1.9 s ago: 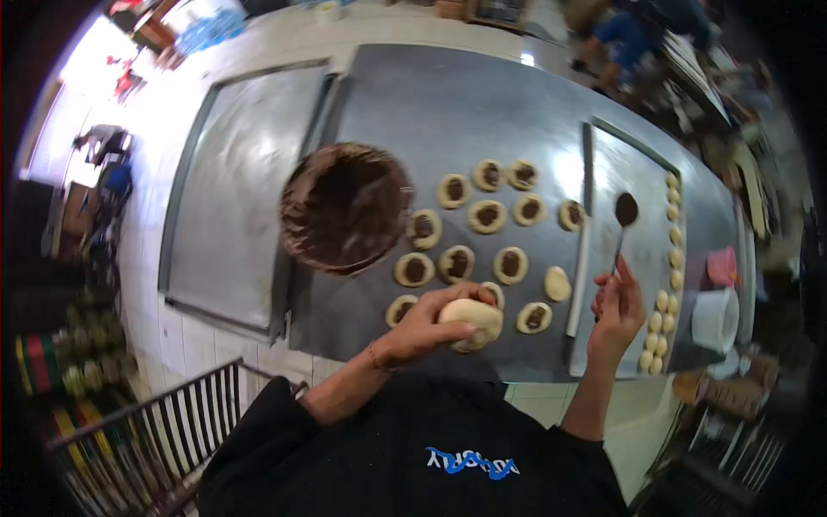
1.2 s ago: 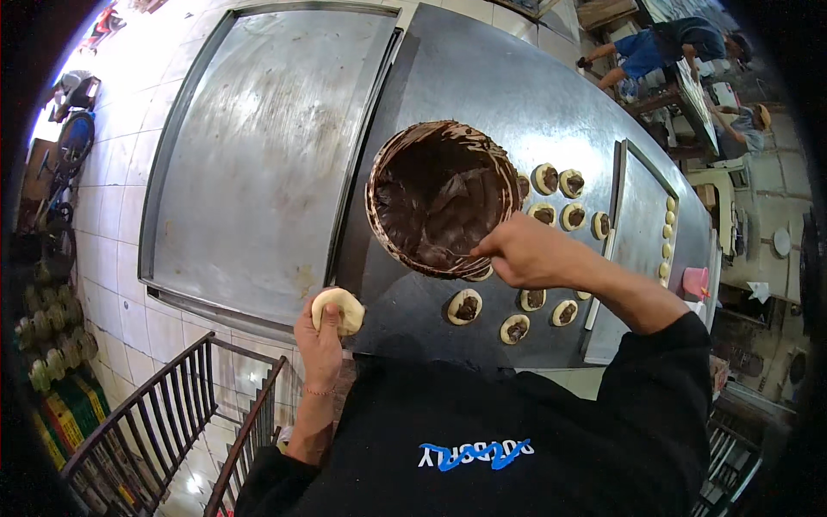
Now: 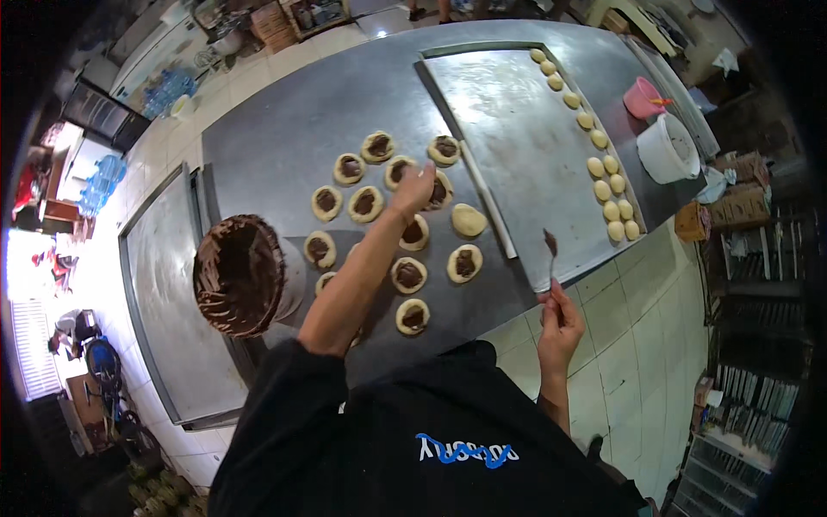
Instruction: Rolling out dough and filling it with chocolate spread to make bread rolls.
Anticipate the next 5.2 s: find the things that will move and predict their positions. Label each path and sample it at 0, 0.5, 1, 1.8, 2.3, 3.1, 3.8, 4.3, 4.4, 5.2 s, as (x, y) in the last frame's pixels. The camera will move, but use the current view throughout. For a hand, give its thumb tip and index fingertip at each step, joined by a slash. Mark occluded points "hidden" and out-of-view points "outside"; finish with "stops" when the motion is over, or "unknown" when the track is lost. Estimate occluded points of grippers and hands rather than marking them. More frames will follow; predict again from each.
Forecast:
metal spoon: (552, 262) (562, 214) (256, 291) (236, 321) (228, 328) (215, 307) (240, 275) stops
round dough piece: (468, 220) (449, 267) (267, 395) (218, 359) (201, 348) (206, 364) (326, 342) (324, 341) (317, 348) (221, 425)
left hand: (422, 166)/(415, 175) (456, 281)/(447, 262) (271, 389)/(276, 376) (229, 356)/(227, 347) (174, 353)/(203, 324) (190, 375)/(203, 341) (294, 341)/(315, 329) (324, 353)/(313, 331) (313, 359)/(307, 336) (244, 429)/(183, 398)
right hand: (548, 301)/(550, 281) (558, 258)/(561, 236) (275, 282)/(280, 279) (267, 329)/(256, 324) (265, 335)/(240, 327) (234, 300)/(227, 297) (364, 334)/(354, 321) (342, 361)/(326, 314) (338, 362)/(320, 321) (244, 431)/(217, 397)

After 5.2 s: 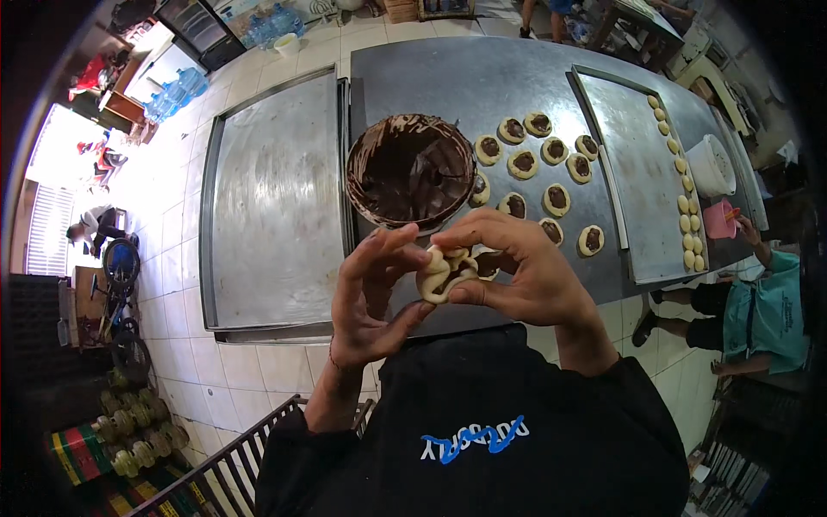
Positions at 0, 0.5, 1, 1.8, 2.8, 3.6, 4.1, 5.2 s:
round dough piece: (447, 273) (397, 259) (425, 262) (400, 283) (444, 265) (286, 285) (300, 273) (305, 271)
round dough piece with chocolate filling: (486, 264) (486, 264) (486, 264) (486, 264) (486, 264) (486, 264) (486, 264) (415, 273)
left hand: (430, 305)/(383, 229) (400, 258)/(361, 218) (394, 258)/(404, 249) (392, 272)/(379, 234) (409, 266)/(409, 243) (320, 280)/(313, 269) (315, 296)/(303, 257) (382, 265)/(407, 257)
right hand: (452, 298)/(440, 241) (427, 287)/(422, 257) (442, 290)/(432, 246) (424, 288)/(413, 265) (454, 262)/(446, 251) (328, 300)/(329, 273) (329, 283)/(313, 252) (430, 295)/(434, 265)

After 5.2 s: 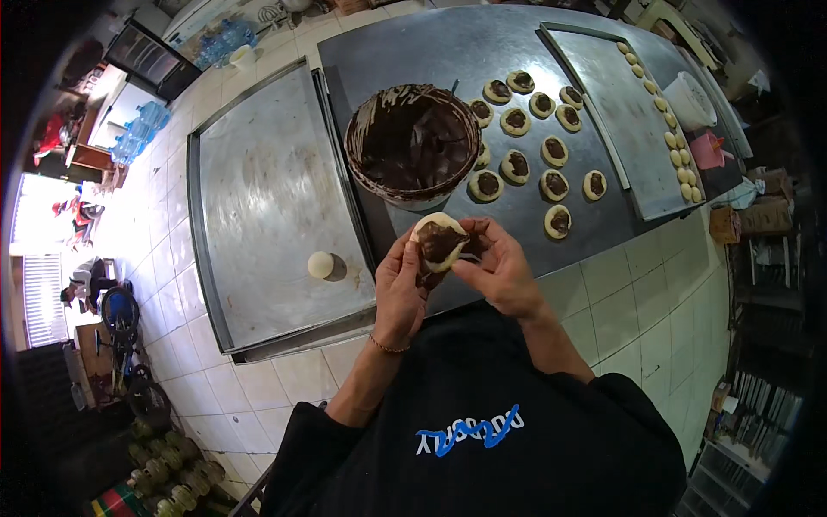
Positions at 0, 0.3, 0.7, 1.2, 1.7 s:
round dough piece with chocolate filling: (438, 242) (430, 244) (414, 246) (379, 248) (389, 250)
left hand: (404, 240)/(426, 227) (425, 259)/(416, 232) (408, 259)/(414, 220) (360, 241)/(304, 209) (379, 251)/(353, 208)
right hand: (462, 260)/(458, 229) (450, 259)/(448, 239) (442, 254)/(436, 231) (402, 261)/(385, 231) (410, 246)/(400, 217)

